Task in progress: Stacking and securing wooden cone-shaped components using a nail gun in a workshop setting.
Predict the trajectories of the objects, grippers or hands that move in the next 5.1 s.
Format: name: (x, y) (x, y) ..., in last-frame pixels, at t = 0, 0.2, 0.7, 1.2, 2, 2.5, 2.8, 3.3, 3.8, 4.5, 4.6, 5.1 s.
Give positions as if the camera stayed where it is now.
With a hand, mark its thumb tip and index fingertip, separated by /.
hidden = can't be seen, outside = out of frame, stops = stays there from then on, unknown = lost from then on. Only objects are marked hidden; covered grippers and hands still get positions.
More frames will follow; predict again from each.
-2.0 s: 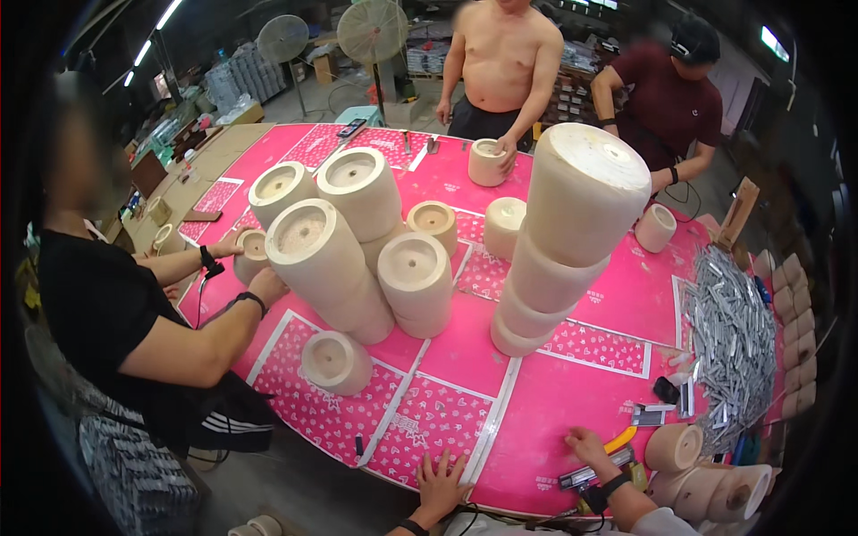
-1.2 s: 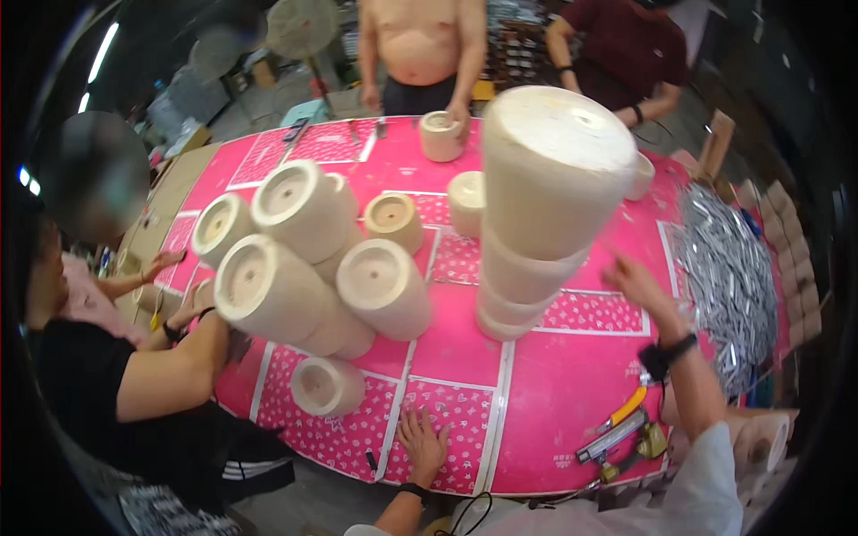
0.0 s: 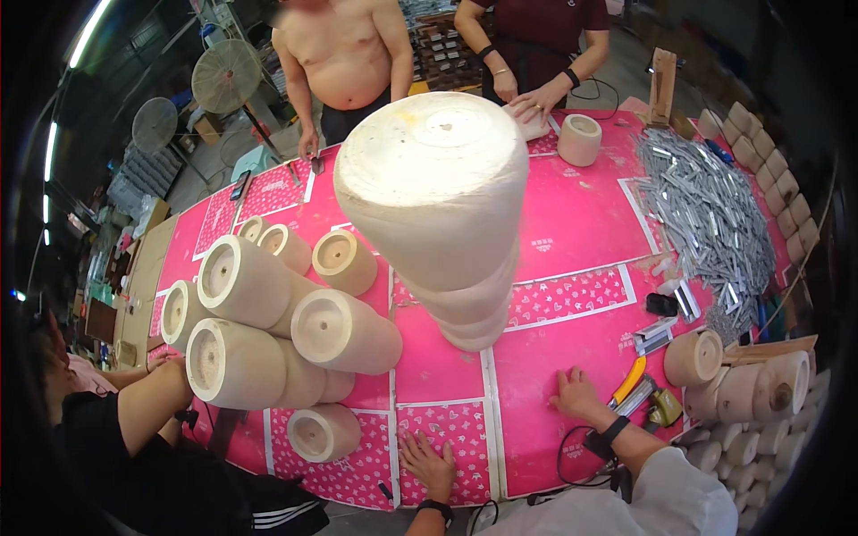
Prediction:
left hand: (447, 445)/(419, 435) (447, 444)/(420, 433) (447, 444)/(420, 435) (438, 442)/(409, 436) (441, 445)/(411, 438) (435, 443)/(405, 440) (442, 437)/(408, 435) (445, 436)/(413, 435) (467, 426)/(435, 413) (407, 389)/(389, 370) (448, 454)/(433, 444) (453, 464)/(422, 458)
right hand: (552, 398)/(564, 370) (555, 394)/(561, 369) (605, 145)/(599, 127) (579, 242)/(577, 232) (593, 129)/(589, 132) (582, 183)/(571, 189) (597, 194)/(595, 193) (558, 355)/(564, 338) (552, 365)/(568, 339) stops

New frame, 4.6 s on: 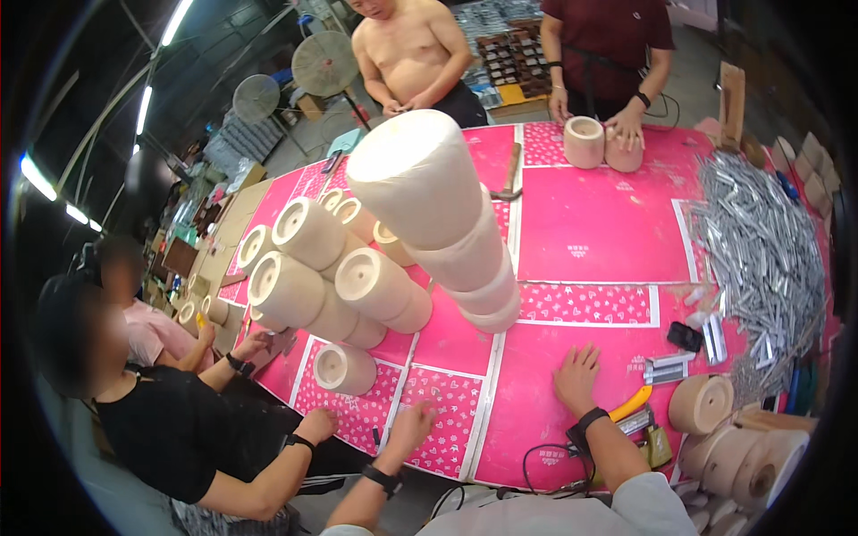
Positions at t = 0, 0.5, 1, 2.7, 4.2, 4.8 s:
left hand: (434, 411)/(428, 400) (445, 433)/(421, 417) unknown
right hand: (558, 370)/(580, 347) (558, 371)/(580, 347) (561, 372)/(582, 347) (558, 371)/(580, 347) outside/(643, 521) (668, 527)/(674, 516)

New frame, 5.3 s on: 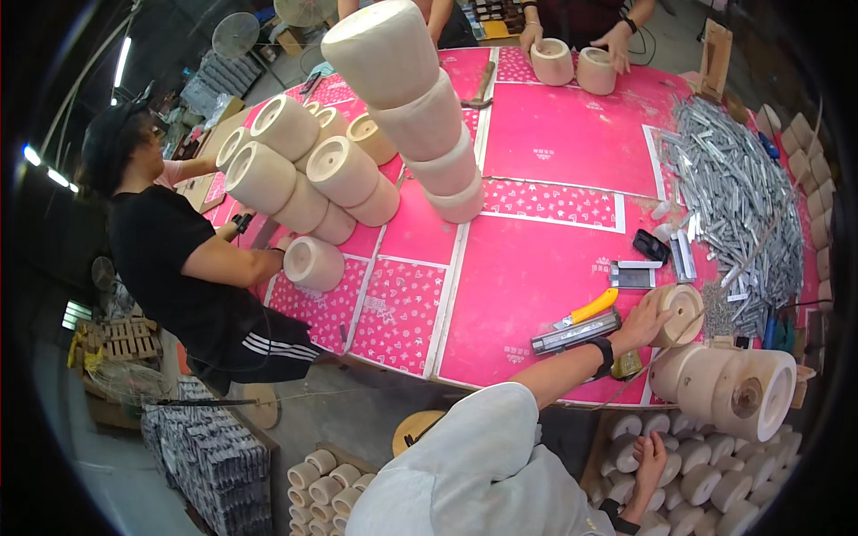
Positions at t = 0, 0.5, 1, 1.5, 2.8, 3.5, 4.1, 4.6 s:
left hand: (668, 312)/(665, 285) (664, 331)/(671, 321) (601, 451)/(612, 448) outside unknown
right hand: (650, 440)/(652, 431) (629, 462)/(634, 454) outside outside unknown

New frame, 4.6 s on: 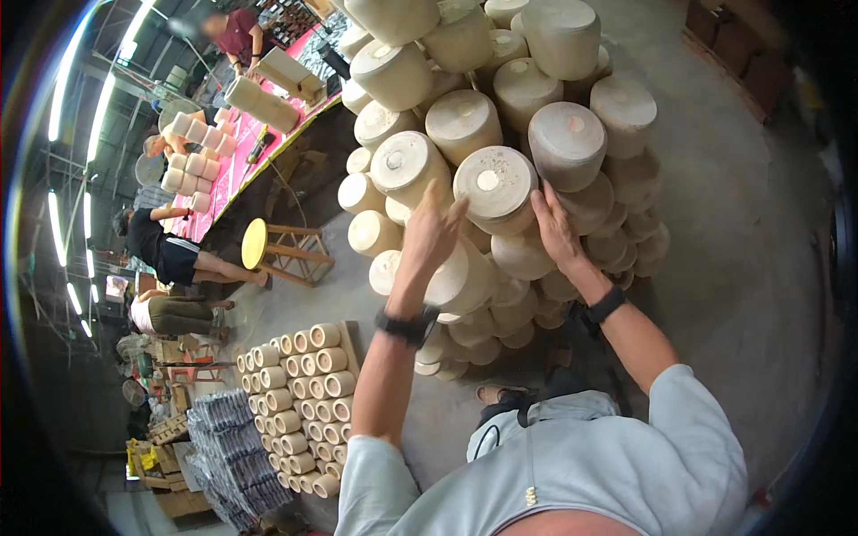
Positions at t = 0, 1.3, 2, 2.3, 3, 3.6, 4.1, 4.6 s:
pale wooden cylinder: (460, 279) (460, 279) (460, 279) (460, 279) (460, 279) (460, 279) (463, 285) (510, 257)
pale wooden cylinder with light plug: (496, 192) (399, 261) (400, 286) (400, 286) (400, 286) (400, 286) (444, 254) (512, 222)
wooden cylinder with speckled top: (567, 145) (567, 145) (567, 148) (496, 113) (339, 230) (381, 211) (399, 194) (501, 148)
pale wooden cylinder: hidden hidden hidden hidden hidden hidden (477, 301) (515, 277)
left hand: (460, 203)/(435, 182) (370, 266)/(357, 256) (549, 153)/(523, 152) (506, 153)/(408, 139) (336, 275)/(298, 241) (440, 284)/(331, 249) (413, 301)/(421, 280) (415, 281)/(440, 264)
right hand: (537, 193)/(546, 182) (437, 258)/(444, 211) (601, 143)/(593, 148) (594, 117)/(555, 108) (421, 213)/(424, 167) (474, 208)/(463, 185) (506, 236)/(499, 231) (565, 260)/(547, 260)

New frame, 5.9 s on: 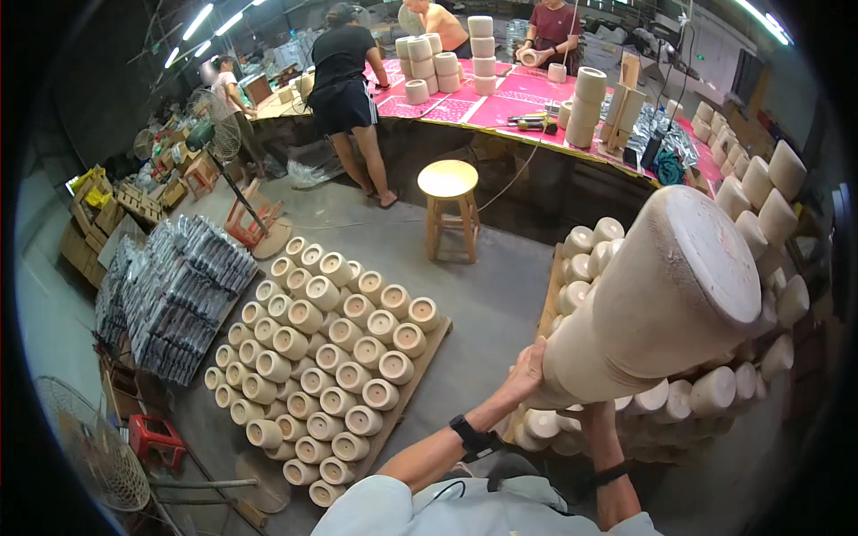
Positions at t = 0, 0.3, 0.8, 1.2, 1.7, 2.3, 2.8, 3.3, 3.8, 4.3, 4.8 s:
pale wooden cylinder: (574, 368) (536, 303) (538, 172) (527, 97) (519, 65) (516, 58) (509, 67) (505, 69) (510, 62) (510, 62) hidden
pale wooden cylinder with light plug: (603, 344) (561, 274) (552, 140) (533, 73) (520, 45) (518, 44) (507, 52) (503, 52) (508, 45) (508, 45) hidden
wooden cylinder with speckled top: (674, 281) (590, 177) (560, 61) (534, 23) (518, 16) (519, 21) (504, 29) (499, 30) (505, 26) (505, 26) hidden
pale wooden cylinder: (551, 386) (519, 327) (530, 198) (524, 120) (519, 84) (515, 73) (510, 82) (506, 84) (510, 77) (510, 77) hidden
left hand: (540, 339)/(546, 346) (505, 273)/(516, 291) (512, 153)/(521, 174) (506, 86)/(518, 106) (502, 55)/(510, 70) (502, 53)/(509, 62) (495, 68)/(501, 74) (492, 70)/(497, 77) (510, 83)/(508, 85) (553, 139)/(559, 142) (524, 233)/(528, 241)
right hand: (600, 382)/(590, 369) (572, 306)/(562, 307) (570, 175)/(561, 187) (550, 99)/(542, 113) (540, 65)/(532, 77) (532, 58)/(529, 68) (522, 67)/(520, 76) (519, 68)/(517, 77) (520, 86)/(519, 91) (535, 101)/(533, 105) (550, 122)/(549, 132)

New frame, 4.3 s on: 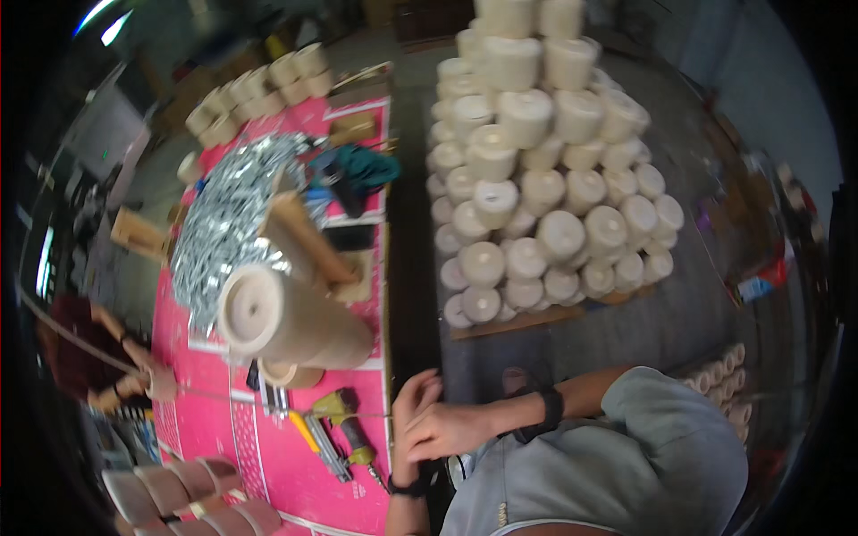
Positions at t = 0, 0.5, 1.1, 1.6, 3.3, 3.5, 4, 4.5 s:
left hand: (438, 387)/(432, 372) (604, 360)/(600, 353) (660, 310)/(653, 305) (686, 273)/(681, 268) (649, 86)/(646, 86) (606, 57)/(594, 62) (569, 30)/(550, 40) (601, 26)/(586, 32)
right hand: (412, 455)/(417, 456) (519, 398)/(519, 392) (682, 301)/(679, 298) (703, 250)/(698, 252) (660, 70)/(659, 71) (619, 30)/(617, 35) (554, 14)/(535, 27) (578, 16)/(566, 29)

